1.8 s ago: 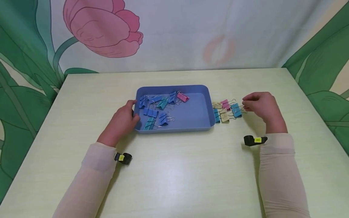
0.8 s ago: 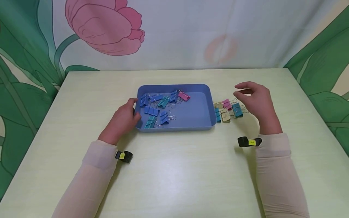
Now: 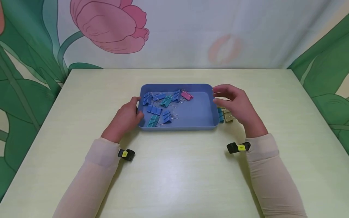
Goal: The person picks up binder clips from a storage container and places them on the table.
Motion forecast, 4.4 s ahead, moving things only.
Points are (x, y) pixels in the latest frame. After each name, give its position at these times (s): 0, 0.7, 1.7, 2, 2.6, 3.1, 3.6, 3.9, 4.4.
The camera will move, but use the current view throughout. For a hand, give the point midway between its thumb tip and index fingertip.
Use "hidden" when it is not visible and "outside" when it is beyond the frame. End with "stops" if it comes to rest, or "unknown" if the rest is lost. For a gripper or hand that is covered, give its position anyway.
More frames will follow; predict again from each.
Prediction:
blue binder clip: (167, 117) (167, 117) (167, 117) (166, 117) (168, 118) (172, 116) (183, 112) (191, 110) (205, 106)
right hand: (206, 96) (184, 103) (166, 112) (165, 113) (167, 113) (171, 112) (182, 109) (189, 107) (203, 103)

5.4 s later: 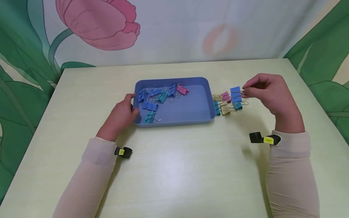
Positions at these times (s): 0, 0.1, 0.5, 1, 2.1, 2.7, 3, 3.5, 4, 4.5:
blue binder clip: (236, 94) (238, 95) (241, 101) (243, 106) (236, 116) stops
right hand: (232, 91) (234, 91) (235, 94) (236, 100) (230, 108) (230, 108) (234, 106) (224, 99) (214, 91) (199, 93)

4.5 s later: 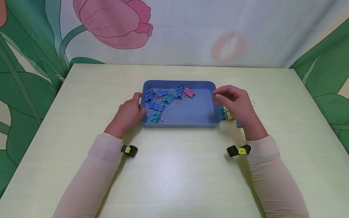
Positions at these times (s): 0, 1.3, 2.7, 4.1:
teal binder clip: (156, 117) (156, 117) (156, 117) (180, 107)
right hand: (207, 96) (174, 105) (156, 116) (182, 103)

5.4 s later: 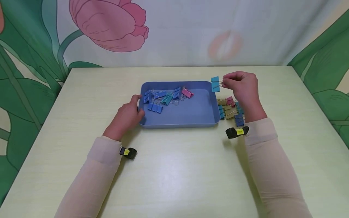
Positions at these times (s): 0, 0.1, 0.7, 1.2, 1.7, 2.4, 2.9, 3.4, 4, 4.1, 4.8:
teal binder clip: (215, 84) (217, 85) (220, 90) (217, 93) stops
right hand: (214, 81) (215, 82) (217, 85) (213, 88) (214, 88) (213, 88) (214, 84) (207, 79) (191, 78) (189, 80) (177, 89)

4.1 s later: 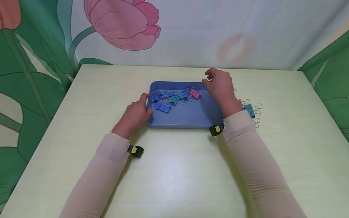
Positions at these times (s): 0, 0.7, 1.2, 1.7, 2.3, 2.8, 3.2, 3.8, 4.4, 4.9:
blue binder clip: (185, 94) (185, 94) (184, 94) (183, 99) (186, 103) (188, 97) (189, 90) (192, 94) (196, 99) (200, 92)
pink binder clip: (195, 94) (195, 94) (190, 93) (186, 93) (190, 96) (200, 101) stops
right hand: (198, 80) (186, 89) (184, 91) (181, 90) (185, 94) (189, 92) (192, 89) (192, 86) (194, 87) (201, 84)

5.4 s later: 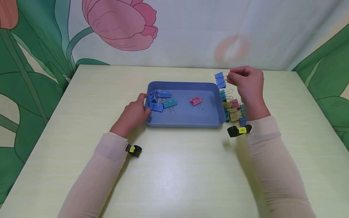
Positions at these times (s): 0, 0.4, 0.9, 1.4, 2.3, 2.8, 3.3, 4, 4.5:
blue binder clip: (220, 81) (232, 82) (237, 87) (231, 94) stops
right hand: (219, 76) (230, 78) (234, 83) (228, 89) (227, 89) (228, 85) (221, 82) (208, 87) (200, 91)

